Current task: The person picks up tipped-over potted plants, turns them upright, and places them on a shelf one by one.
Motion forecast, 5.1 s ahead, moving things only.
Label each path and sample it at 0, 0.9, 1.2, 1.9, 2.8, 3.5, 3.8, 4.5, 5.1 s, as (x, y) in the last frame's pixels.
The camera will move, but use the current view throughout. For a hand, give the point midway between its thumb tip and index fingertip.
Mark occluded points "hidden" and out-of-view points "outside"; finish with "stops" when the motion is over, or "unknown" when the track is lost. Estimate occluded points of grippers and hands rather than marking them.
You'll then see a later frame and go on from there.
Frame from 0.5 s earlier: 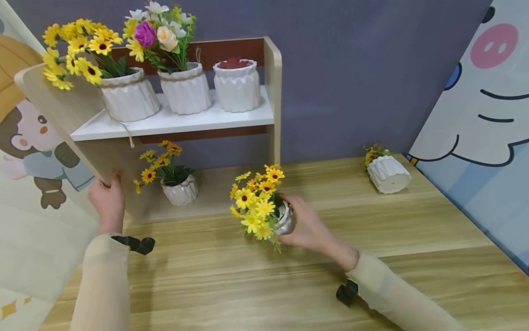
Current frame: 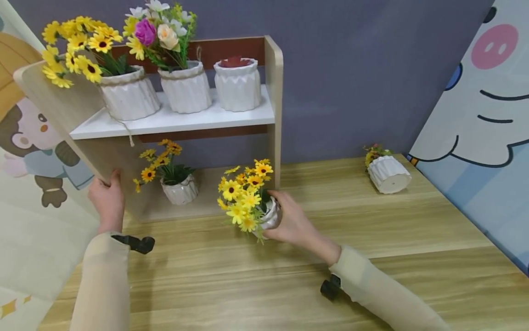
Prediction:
white pot with yellow daisies: (259, 206) (240, 199) (236, 196) (230, 187) (221, 176) stops
right hand: (266, 213) (249, 204) (245, 201) (237, 195) (228, 183) (224, 179) (223, 179) (223, 176) (228, 179)

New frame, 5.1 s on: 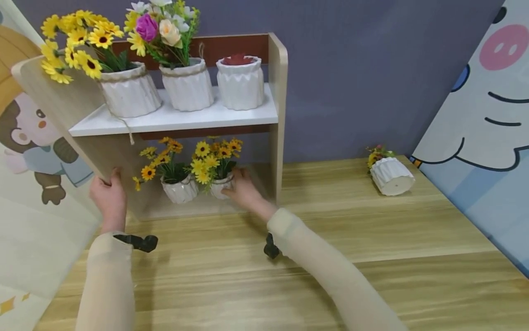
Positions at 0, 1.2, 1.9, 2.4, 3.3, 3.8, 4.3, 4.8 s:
right hand: (229, 179) (244, 189) (261, 197) (276, 197) (312, 191) (331, 186) (347, 182) (363, 176)

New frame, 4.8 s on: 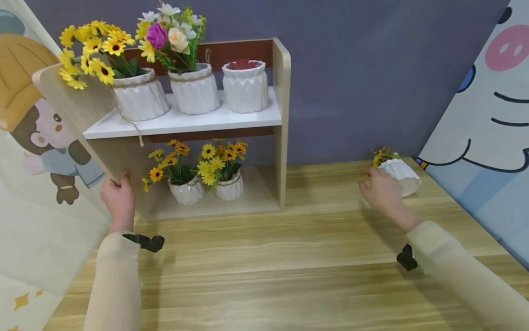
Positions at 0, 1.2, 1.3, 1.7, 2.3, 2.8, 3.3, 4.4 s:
right hand: (368, 177) (388, 165) (389, 166) (390, 169) (394, 170) (394, 170) (396, 170) (408, 176)

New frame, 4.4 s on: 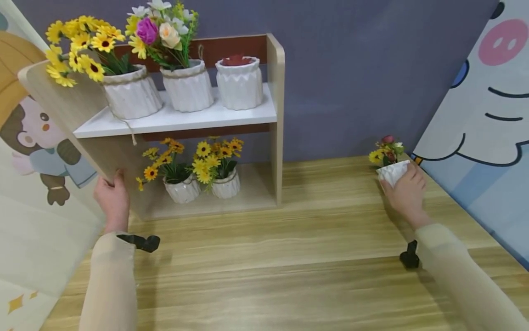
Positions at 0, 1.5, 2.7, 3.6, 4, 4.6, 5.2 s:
white pot with yellow daisies and a red rose: (393, 168) (384, 178) (388, 178) (388, 177) (388, 178) (388, 178) (384, 180)
right hand: (404, 172) (395, 184) (407, 185) (400, 172) (397, 173) (396, 174) (391, 177)

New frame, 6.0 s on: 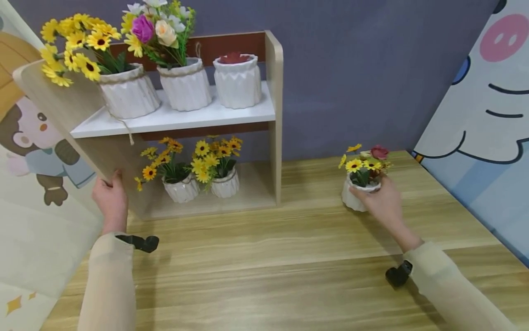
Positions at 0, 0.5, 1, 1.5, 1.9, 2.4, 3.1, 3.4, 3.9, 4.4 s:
white pot with yellow daisies and a red rose: (362, 184) (344, 191) (320, 201) (296, 209) (279, 209) (261, 206) (247, 192) (247, 188) (249, 178) (250, 172)
right hand: (368, 181) (351, 189) (326, 200) (301, 208) (283, 210) (264, 204) (249, 190) (248, 184) (252, 178) (255, 170)

